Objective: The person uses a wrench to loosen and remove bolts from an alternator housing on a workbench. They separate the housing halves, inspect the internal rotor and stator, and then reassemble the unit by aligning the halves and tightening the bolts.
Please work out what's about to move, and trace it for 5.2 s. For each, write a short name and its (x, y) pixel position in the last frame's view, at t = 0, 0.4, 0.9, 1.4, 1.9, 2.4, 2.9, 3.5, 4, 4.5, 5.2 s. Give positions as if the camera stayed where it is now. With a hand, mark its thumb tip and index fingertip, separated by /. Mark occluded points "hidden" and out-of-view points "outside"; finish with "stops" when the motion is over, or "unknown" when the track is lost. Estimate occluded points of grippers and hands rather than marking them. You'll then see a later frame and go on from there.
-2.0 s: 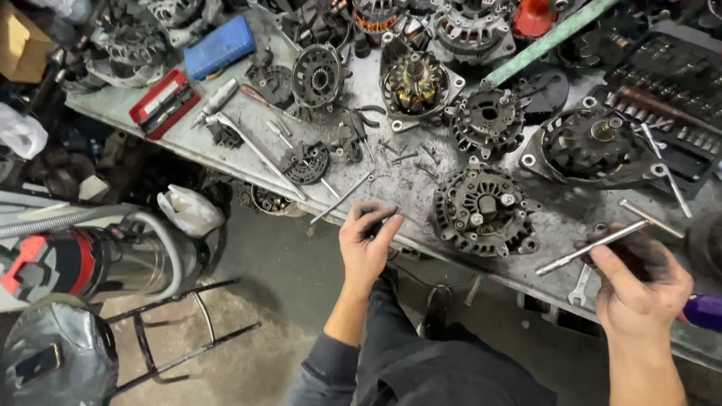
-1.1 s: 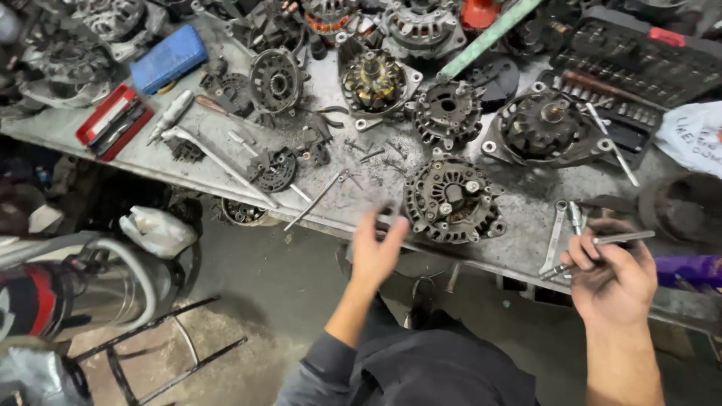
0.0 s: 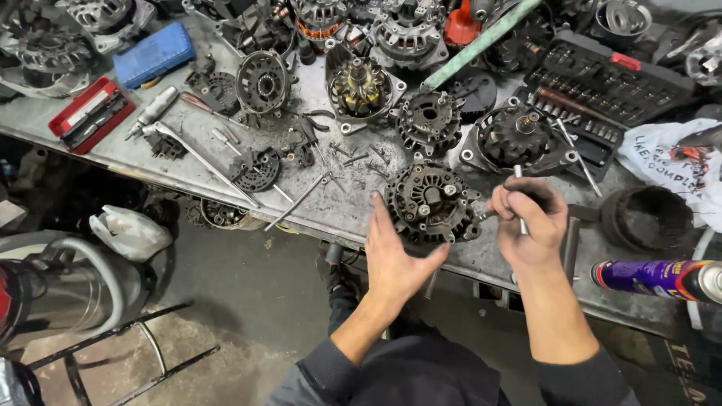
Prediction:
T-handle socket wrench: (513, 206) (474, 180) (481, 180) (482, 181) (484, 184) (488, 183) (487, 184) hidden hidden (500, 194) (486, 197)
left hand: (450, 250)/(376, 193) (461, 247)/(391, 185) (437, 211)/(421, 177) (440, 202)/(423, 187) (439, 206)/(432, 184) (445, 238)/(406, 176) (439, 201)/(435, 181) (442, 244)/(406, 172) (456, 252)/(395, 167) (468, 239)/(390, 181) (451, 245)/(392, 184)
right hand: (514, 200)/(512, 184) (470, 191)/(465, 148) (470, 200)/(490, 185) (473, 199)/(486, 186) (477, 202)/(485, 186) (491, 191)/(494, 171) (488, 195)/(487, 178) (478, 159)/(508, 185) (490, 155)/(507, 172) (484, 168)/(468, 177) (461, 213)/(489, 212)

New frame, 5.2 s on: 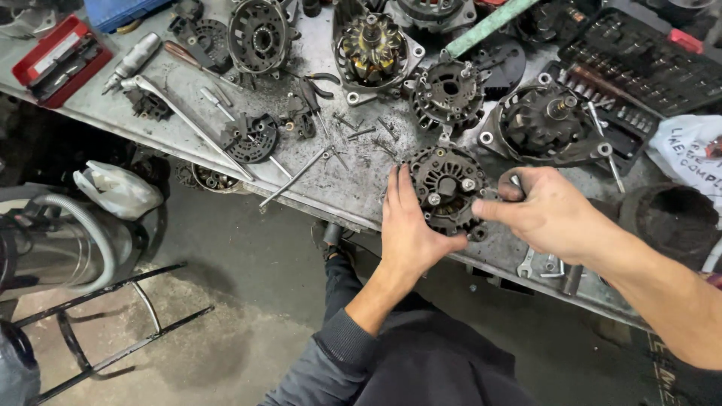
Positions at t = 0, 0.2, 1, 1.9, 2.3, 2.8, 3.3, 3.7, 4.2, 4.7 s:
T-handle socket wrench: (510, 192) (504, 193) hidden (465, 242) (465, 241) (464, 236) (462, 236) (462, 232) stops
left hand: (462, 238)/(402, 168) (457, 237)/(402, 164) (440, 238)/(462, 183) (435, 247)/(451, 240) (450, 250)/(456, 226) (454, 254)/(476, 229) (459, 247)/(461, 252) (450, 249)/(462, 233) (449, 245)/(459, 225) (443, 242)/(450, 225)
right hand: (480, 208)/(511, 209) (483, 217)/(507, 215) (442, 275)/(438, 254) (458, 247)/(462, 234) (467, 245)/(469, 224) (473, 244)/(477, 233) (468, 242)/(488, 222) (458, 240)/(483, 225) stops

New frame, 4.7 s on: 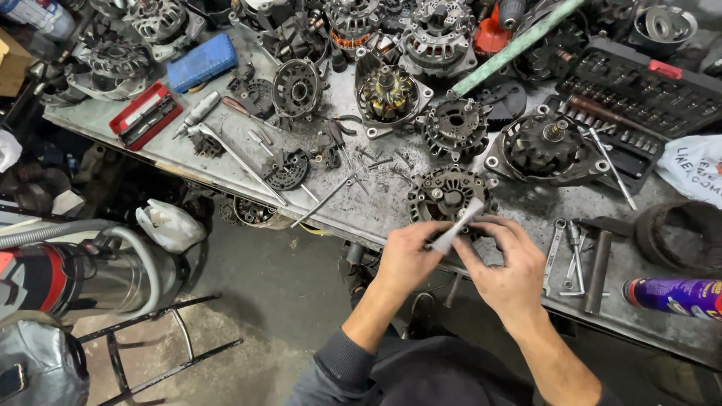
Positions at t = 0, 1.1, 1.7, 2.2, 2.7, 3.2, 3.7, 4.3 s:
T-handle socket wrench: (456, 228) (453, 228) (460, 230) (471, 226) (458, 234) (467, 234) (464, 221) (497, 219)
left hand: (444, 244)/(449, 227) (443, 252)/(453, 232) (461, 249)/(457, 227) (465, 254)/(471, 239) (452, 252)/(456, 237) (464, 244)/(464, 220) (458, 252)/(454, 228) (456, 262)/(455, 235)

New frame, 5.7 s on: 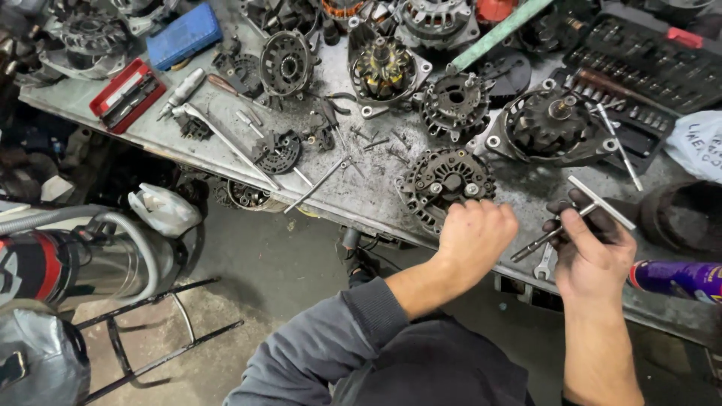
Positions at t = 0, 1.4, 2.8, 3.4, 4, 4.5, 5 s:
T-handle socket wrench: (570, 221) (586, 225) (570, 227) (574, 231) (563, 233) (567, 237) (569, 241)
left hand: (493, 215)/(490, 219) (468, 238)/(404, 167) (448, 244)/(415, 167) (413, 237)/(405, 164) (420, 238)/(404, 177) (421, 250)/(398, 202) (399, 244)/(381, 200)
right hand: (571, 216)/(582, 200) (600, 221)/(605, 199) (562, 210)/(558, 222) (580, 211)/(574, 235) (572, 214)/(564, 232) (582, 214)/(572, 233) (594, 219)/(580, 242)

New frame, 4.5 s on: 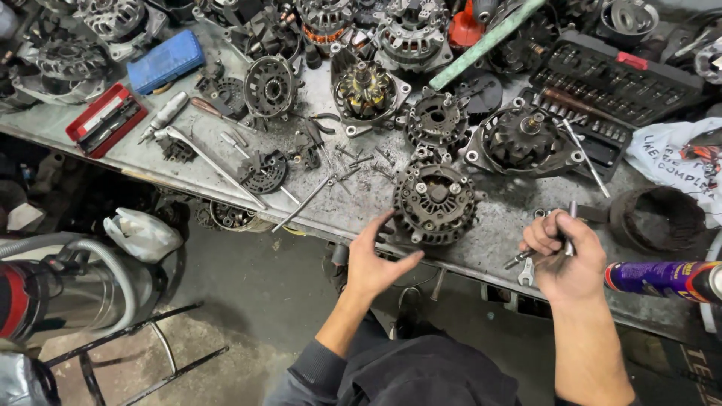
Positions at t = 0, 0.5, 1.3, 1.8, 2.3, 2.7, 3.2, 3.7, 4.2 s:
T-handle socket wrench: (553, 239) (555, 242) (552, 240) (508, 214) (498, 197) (483, 180) (492, 189) (485, 186) hidden
left hand: (416, 257)/(392, 212) (395, 252)/(377, 210) (416, 253)/(407, 183) (429, 249)/(414, 173) (439, 246)/(402, 171) (441, 247)/(398, 174) (435, 246)/(404, 170) (434, 246)/(402, 170) (400, 243)/(422, 167)
right hand: (565, 217)/(557, 235) (576, 221)/(565, 243) (600, 225)/(567, 248) (506, 205)/(507, 223) (489, 208)/(490, 172) (460, 181)/(477, 180) (455, 188)/(485, 193) (457, 214)/(482, 189) (447, 294)/(445, 292)

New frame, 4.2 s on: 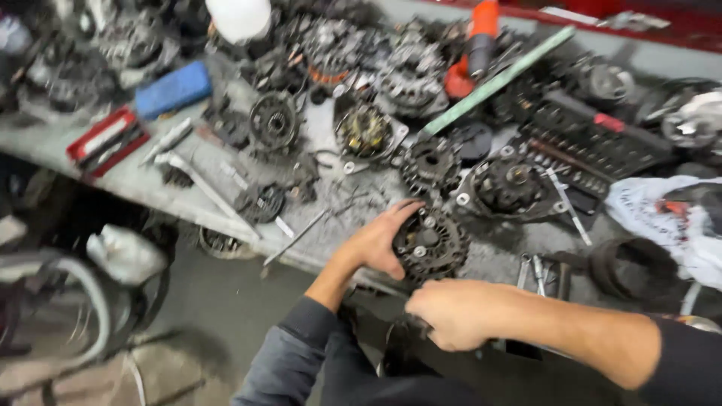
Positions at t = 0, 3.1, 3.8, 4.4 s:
dark alternator with vented rear housing: (430, 244) (445, 243) (434, 246) (436, 245)
left hand: (397, 275)/(422, 202) (412, 283)/(423, 205) (404, 280)/(420, 202) (450, 286)/(464, 272)
right hand: (442, 332)/(440, 329) (521, 248)/(565, 196) (465, 279)/(451, 237) (452, 292)/(489, 239)

